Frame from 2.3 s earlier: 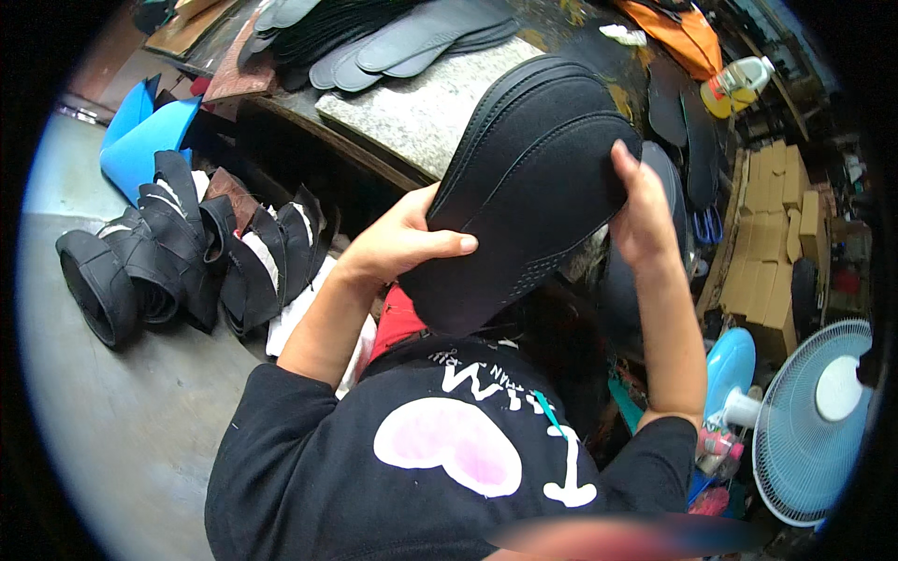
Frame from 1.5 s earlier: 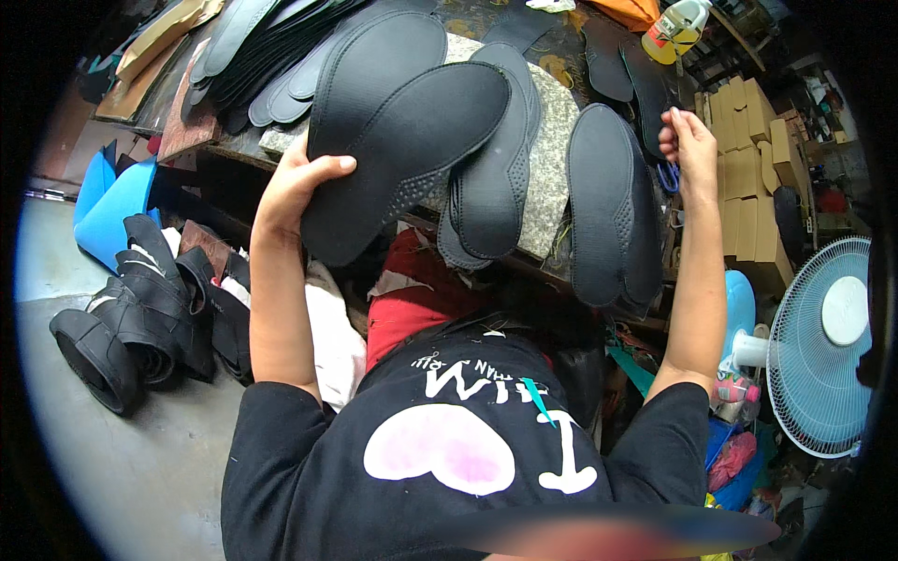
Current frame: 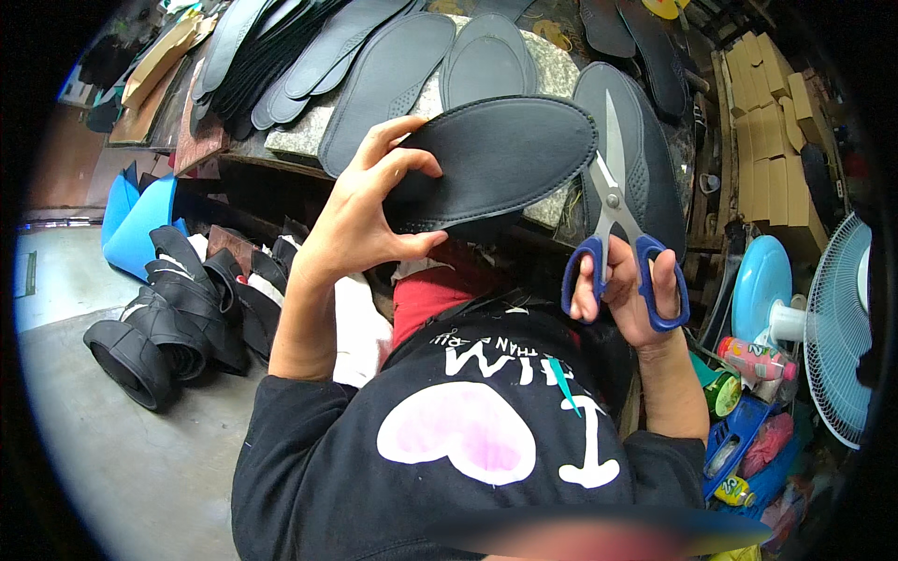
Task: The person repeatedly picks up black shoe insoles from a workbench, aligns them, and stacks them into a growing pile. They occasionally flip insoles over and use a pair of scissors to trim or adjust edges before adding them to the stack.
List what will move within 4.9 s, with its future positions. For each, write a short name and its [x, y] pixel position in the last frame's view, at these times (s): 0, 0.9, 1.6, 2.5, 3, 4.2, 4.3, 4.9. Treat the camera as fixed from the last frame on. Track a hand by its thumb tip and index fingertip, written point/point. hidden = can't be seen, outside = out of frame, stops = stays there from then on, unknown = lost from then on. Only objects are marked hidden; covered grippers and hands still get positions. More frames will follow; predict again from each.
blue-handled scissors: [615, 217] [668, 156] [646, 140] [650, 142] stops
black insole with green underside: [484, 161] [489, 151] [437, 131] [487, 123] [484, 126] hidden hidden hidden
black insole: [612, 147] [612, 147] [612, 147] [606, 108] [570, 119] [539, 114] [546, 120] [542, 136]
left hand: [434, 233]/[434, 172] [462, 123]/[450, 88] [398, 121]/[384, 88] [473, 165]/[440, 155] [451, 139]/[432, 136] [536, 225]/[540, 167] [534, 236]/[541, 180] [520, 267]/[524, 210]
right hand: [684, 251]/[583, 269] [670, 168]/[683, 171] [658, 143]/[673, 134] [643, 123]/[635, 113] [603, 128]/[592, 120] [565, 115]/[559, 86] [575, 111]/[565, 83] [569, 149]/[565, 108]

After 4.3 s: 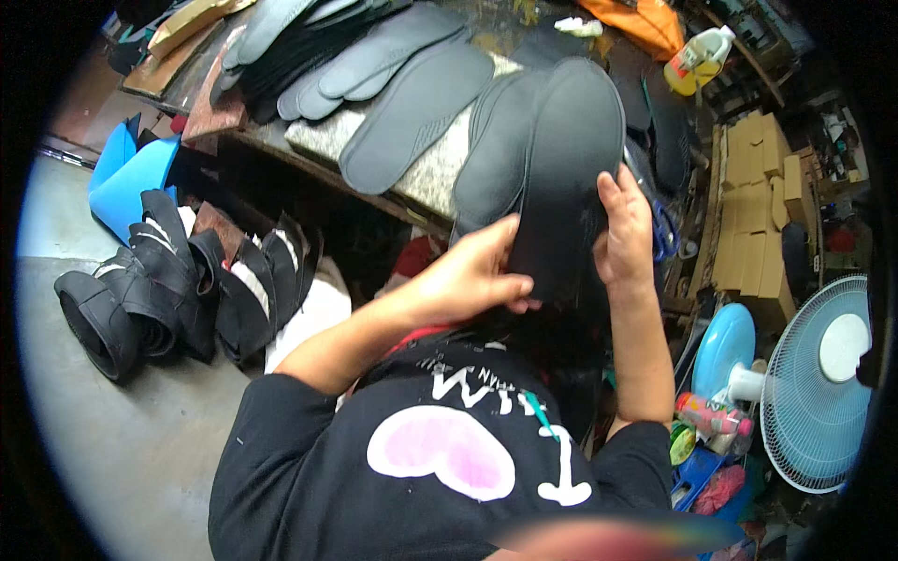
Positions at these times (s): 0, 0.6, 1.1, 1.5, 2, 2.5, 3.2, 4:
black insole with green underside: hidden hidden [450, 168] [454, 170] [461, 160] [554, 185] [549, 150] [556, 172]
black insole: [568, 180] [557, 194] [632, 183] [615, 159] [564, 30] stops
left hand: [534, 281]/[548, 231] [514, 307]/[525, 255] [432, 227]/[439, 193] [428, 206]/[440, 180] [432, 203]/[444, 175] [476, 204]/[457, 172] [484, 197]/[494, 178] [440, 262]/[449, 230]
right hand: [594, 175]/[588, 147] [581, 209]/[583, 170] [645, 208]/[642, 199] [644, 170]/[634, 159] [613, 41]/[598, 62] [581, 190]/[576, 185] [573, 156]/[574, 156] [625, 183]/[626, 151]

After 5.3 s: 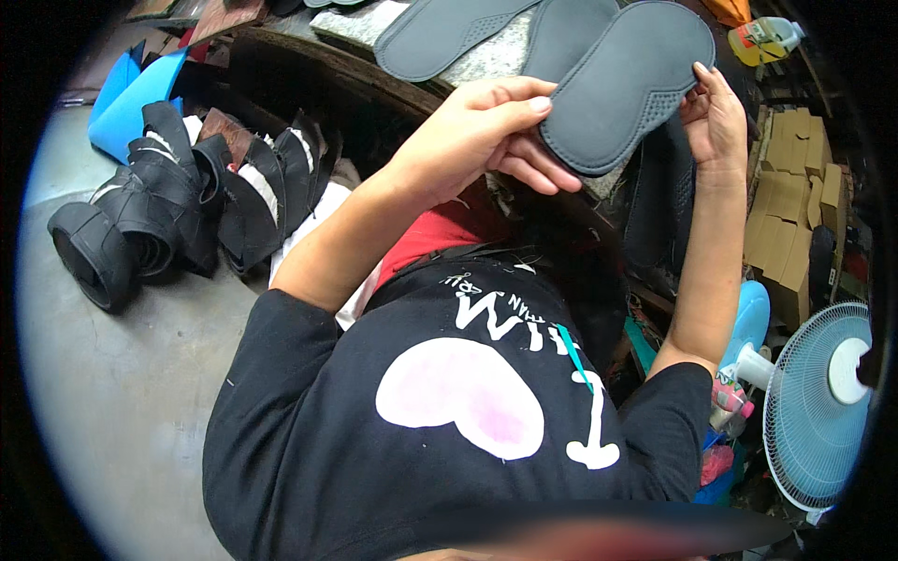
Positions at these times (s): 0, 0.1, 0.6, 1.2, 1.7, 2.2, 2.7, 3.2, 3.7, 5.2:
blue-handled scissors: [724, 159] [724, 159] [724, 159] [724, 159] [724, 159] [724, 159] [724, 159] [724, 159] [724, 159] [675, 237]
black insole with green underside: [627, 84] [628, 84] [631, 85] [679, 118] [686, 135] [576, 95] [570, 95] [588, 93] [574, 98] [554, 105]
left hand: [545, 104]/[565, 96] [557, 107]/[576, 95] [491, 154]/[513, 122] [473, 187]/[512, 160] [499, 214]/[540, 172] [576, 117]/[551, 39] [597, 121]/[576, 43] [604, 136]/[581, 39] [606, 135]/[572, 42] [559, 60]/[612, 84]
right hand: [696, 64]/[696, 66] [695, 64]/[694, 65] [697, 100]/[698, 78] [748, 132]/[743, 104] [742, 110]/[726, 81] [620, 89]/[638, 51] [593, 9]/outside [619, 1]/[637, 15] [713, 110]/[720, 126] [653, 281]/[649, 247]

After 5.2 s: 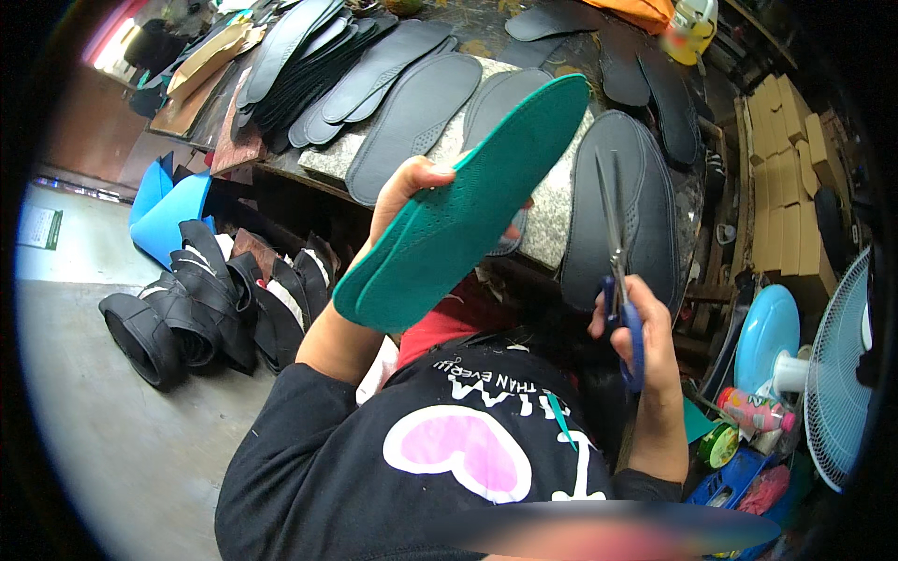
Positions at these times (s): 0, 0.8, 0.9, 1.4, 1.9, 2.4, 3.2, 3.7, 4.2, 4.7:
blue-handled scissors: [619, 280] [648, 296] [664, 295] [690, 252] [690, 219] [693, 240] stops
black insole with green underside: [463, 203] [503, 268] [497, 271] [486, 151] [502, 154] [508, 149] hidden hidden hidden hidden
black insole with green underside: [596, 210] [596, 210] [596, 210] [596, 210] [596, 210] [685, 176] [505, 165] [530, 177] [614, 86] [546, 126]
stack of black insoles: [497, 112] [497, 112] [497, 112] [497, 112] [497, 112] [497, 112] [497, 112] [522, 182] [608, 75] [544, 121]
left hand: [443, 169]/[521, 160] [477, 232]/[555, 247] [475, 250]/[542, 233] [533, 179]/[506, 110] [525, 200]/[505, 128] [515, 188]/[506, 123] [463, 141]/[462, 129] [521, 156]/[477, 103] [565, 152]/[490, 32] [510, 111]/[421, 35]
right hand: [607, 329]/[610, 297] [636, 312]/[660, 309] [648, 307]/[668, 310] [685, 260]/[702, 269] [662, 230]/[691, 203] [740, 260]/[744, 221] [514, 219]/[536, 166] [535, 229]/[575, 160] [595, 166]/[622, 111] [595, 194]/[595, 138]

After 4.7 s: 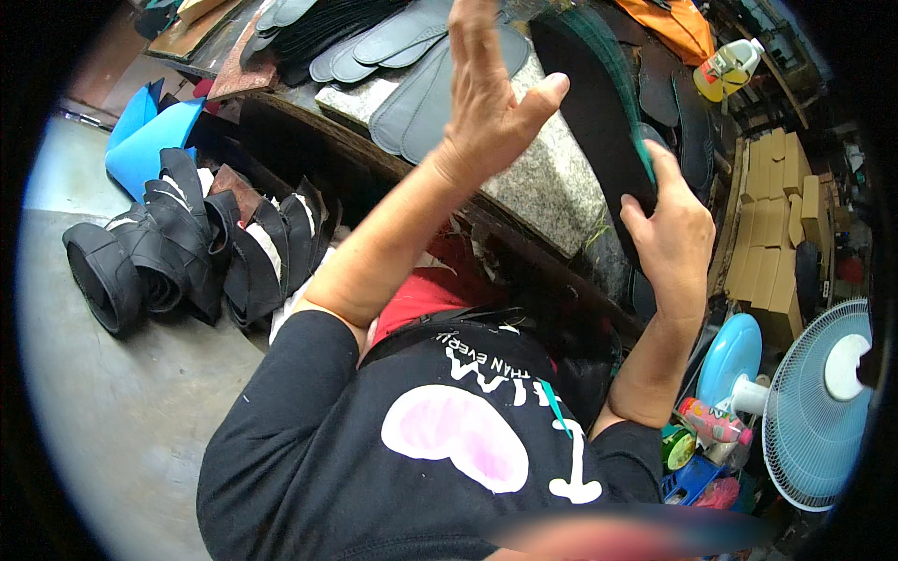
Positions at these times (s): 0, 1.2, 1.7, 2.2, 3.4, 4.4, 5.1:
small bunch of black insoles: [421, 101] [421, 101] [421, 101] [462, 98] [518, 192] [480, 169] [530, 175]
black insole with green underside: [600, 123] [646, 107] [573, 139] [558, 144] hidden hidden hidden
stack of black insoles: [606, 119] [667, 95] [572, 135] [547, 142] stops
left hand: [586, 101]/[522, 1] [618, 153]/[587, 86] [562, 152]/[544, 108] [457, 113]/[421, 71] [467, 206]/[476, 176] [428, 178]/[436, 151] [501, 176]/[513, 154]
right hand: [627, 197]/[641, 148] [597, 166]/[630, 123] [591, 168]/[655, 130] [570, 189]/[583, 154] [579, 208]/[584, 194] [542, 186]/[544, 195] [574, 168]/[578, 191]

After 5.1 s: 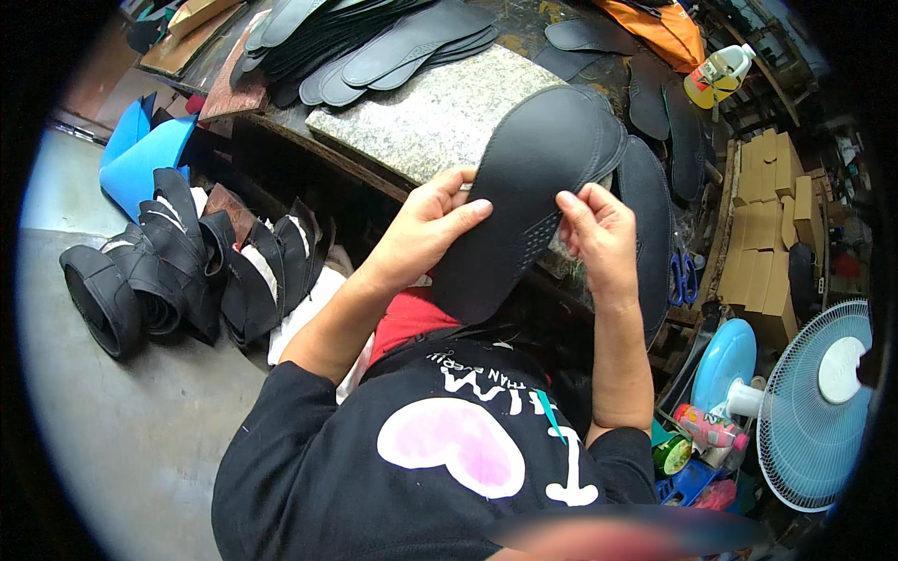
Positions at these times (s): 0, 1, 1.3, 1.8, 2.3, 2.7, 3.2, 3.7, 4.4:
small bunch of black insoles: [519, 199] [550, 162] [550, 162] [550, 162] [550, 162] hidden hidden hidden hidden
fanned bunch of black insoles: [400, 53] [394, 50] [418, 71] [443, 88] [425, 96] [524, 176] [505, 196] [427, 177] [416, 175]
black insole: hidden hidden hidden [455, 64] [437, 76] [534, 165] [535, 192] [552, 164] [571, 125]
black insole: hidden hidden hidden hidden hidden hidden hidden [453, 188] [542, 175]
left hand: [490, 204]/[502, 179] [415, 90]/[376, 49] [452, 92]/[403, 55] [442, 89]/[419, 49] [426, 104]/[409, 52] [450, 165]/[500, 163] [481, 238]/[499, 209] [408, 210]/[422, 180] [402, 200]/[416, 171]
right hand: [562, 191]/[567, 214] [604, 185]/[610, 161] [608, 187]/[611, 163] [608, 188]/[613, 163] [605, 190]/[624, 155] [549, 166]/[566, 134] [543, 225]/[567, 175] [573, 169]/[624, 130] [571, 175]/[586, 191]

